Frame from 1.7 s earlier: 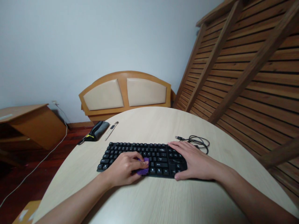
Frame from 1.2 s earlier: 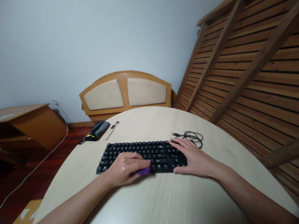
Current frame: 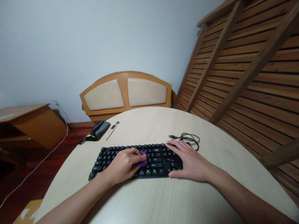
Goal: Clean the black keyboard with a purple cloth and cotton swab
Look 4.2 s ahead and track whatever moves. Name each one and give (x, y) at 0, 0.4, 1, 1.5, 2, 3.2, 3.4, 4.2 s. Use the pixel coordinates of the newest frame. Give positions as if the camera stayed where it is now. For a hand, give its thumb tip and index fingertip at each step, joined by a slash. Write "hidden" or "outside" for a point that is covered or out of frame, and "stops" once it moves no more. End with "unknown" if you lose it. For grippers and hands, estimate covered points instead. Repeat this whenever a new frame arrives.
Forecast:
purple cloth: (143, 159) (144, 166) (144, 173) (141, 151) (143, 156) (144, 167) (144, 167) (142, 159)
left hand: (142, 162)/(149, 159) (143, 168)/(150, 165) (145, 176)/(150, 174) (138, 154)/(144, 149) (140, 158)/(148, 153) (145, 170)/(151, 167) (144, 169)/(150, 167) (138, 160)/(147, 156)
right hand: (170, 176)/(165, 145) (169, 175)/(165, 144) (170, 175)/(166, 144) (169, 175)/(165, 145) (168, 175)/(164, 145) (168, 176)/(164, 145) (170, 177)/(165, 145) (176, 178)/(167, 144)

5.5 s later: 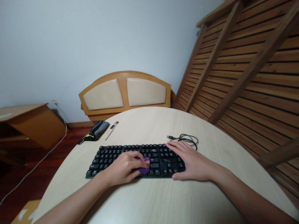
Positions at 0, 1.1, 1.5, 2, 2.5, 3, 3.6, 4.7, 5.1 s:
black wired keyboard: (138, 161) (137, 161) (134, 161) (133, 161) (133, 162) stops
purple cloth: (145, 166) (142, 164) (142, 153) (144, 159) (148, 173) (143, 154) (148, 160) (146, 178) (141, 177)
left hand: (144, 169)/(151, 169) (140, 163)/(148, 161) (139, 153)/(144, 149) (142, 160)/(148, 158) (148, 176)/(152, 177) (140, 157)/(147, 152) (145, 163)/(150, 161) (146, 180)/(149, 181) (140, 176)/(146, 175)
right hand: (174, 179)/(166, 145) (173, 179)/(165, 145) (170, 181)/(162, 147) (169, 182)/(161, 147) (170, 183)/(162, 147) (169, 184)/(161, 148) (167, 188)/(160, 149) (169, 185)/(162, 147) (177, 184)/(166, 146)

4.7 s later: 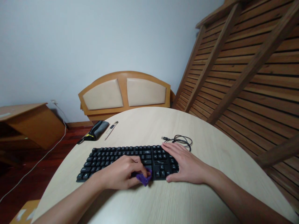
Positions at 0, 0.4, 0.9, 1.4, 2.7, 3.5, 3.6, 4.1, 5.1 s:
black wired keyboard: (131, 162) (130, 162) (125, 164) (125, 165) (123, 166) (121, 167) stops
purple cloth: (145, 177) (140, 176) (139, 154) (142, 163) (144, 168) (146, 161) (146, 162) (146, 168) (150, 161)
left hand: (144, 179)/(148, 180) (139, 175)/(145, 174) (138, 155)/(141, 152) (141, 164)/(146, 163) (141, 169)/(148, 165) (144, 162)/(149, 160) (144, 163)/(149, 161) (142, 167)/(149, 165) (144, 162)/(152, 161)
right hand: (168, 184)/(162, 146) (176, 183)/(165, 145) (170, 187)/(161, 148) (172, 187)/(161, 148) (170, 191)/(159, 152) unknown

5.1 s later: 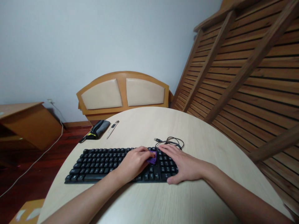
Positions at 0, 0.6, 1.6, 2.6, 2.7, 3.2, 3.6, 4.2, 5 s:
purple cloth: (153, 158) (153, 164) (148, 163) (148, 175) (150, 179) (155, 180) (149, 159) (147, 161) (147, 155)
left hand: (147, 159)/(155, 158) (152, 164)/(156, 163) (144, 165)/(152, 162) (147, 179)/(152, 178) (149, 182)/(152, 181) (154, 183)/(157, 182) (144, 160)/(152, 157) (142, 160)/(150, 157) (141, 157)/(150, 152)

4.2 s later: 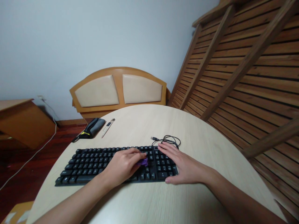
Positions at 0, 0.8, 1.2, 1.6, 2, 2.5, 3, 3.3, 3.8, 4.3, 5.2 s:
purple cloth: (143, 161) (143, 155) (146, 161) (149, 161) (152, 167) (169, 147) (161, 162) (165, 152) (163, 164) (166, 168) (157, 156)
left hand: (138, 159)/(146, 156) (137, 157)/(146, 151) (138, 163)/(148, 160) (143, 163)/(150, 162) (149, 167)/(154, 166) (147, 191)/(147, 148) stops
right hand: (168, 184)/(157, 147) (167, 185)/(156, 149) (166, 187)/(156, 150) (167, 187)/(157, 150) (159, 184)/(153, 153) (172, 147)/(170, 145) (166, 164)/(158, 162) (168, 153)/(161, 149) (163, 166)/(160, 166) (168, 173)/(161, 172) (157, 157)/(154, 156)

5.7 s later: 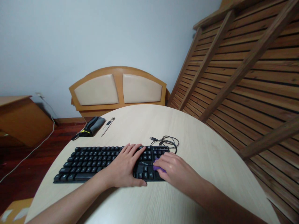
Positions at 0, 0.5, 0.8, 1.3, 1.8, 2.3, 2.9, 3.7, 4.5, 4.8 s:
purple cloth: (158, 167) (162, 167) (157, 154) (158, 167) (165, 154) (163, 161) (162, 177) (167, 152) (172, 172) (175, 181)
right hand: (157, 168)/(154, 168) (159, 168)/(154, 166) (155, 154)/(151, 151) (156, 168)/(153, 167) (162, 155)/(158, 153) (161, 163)/(158, 162) (163, 178)/(158, 180) (166, 152)/(162, 151) (170, 173)/(165, 174) (174, 184)/(172, 190)

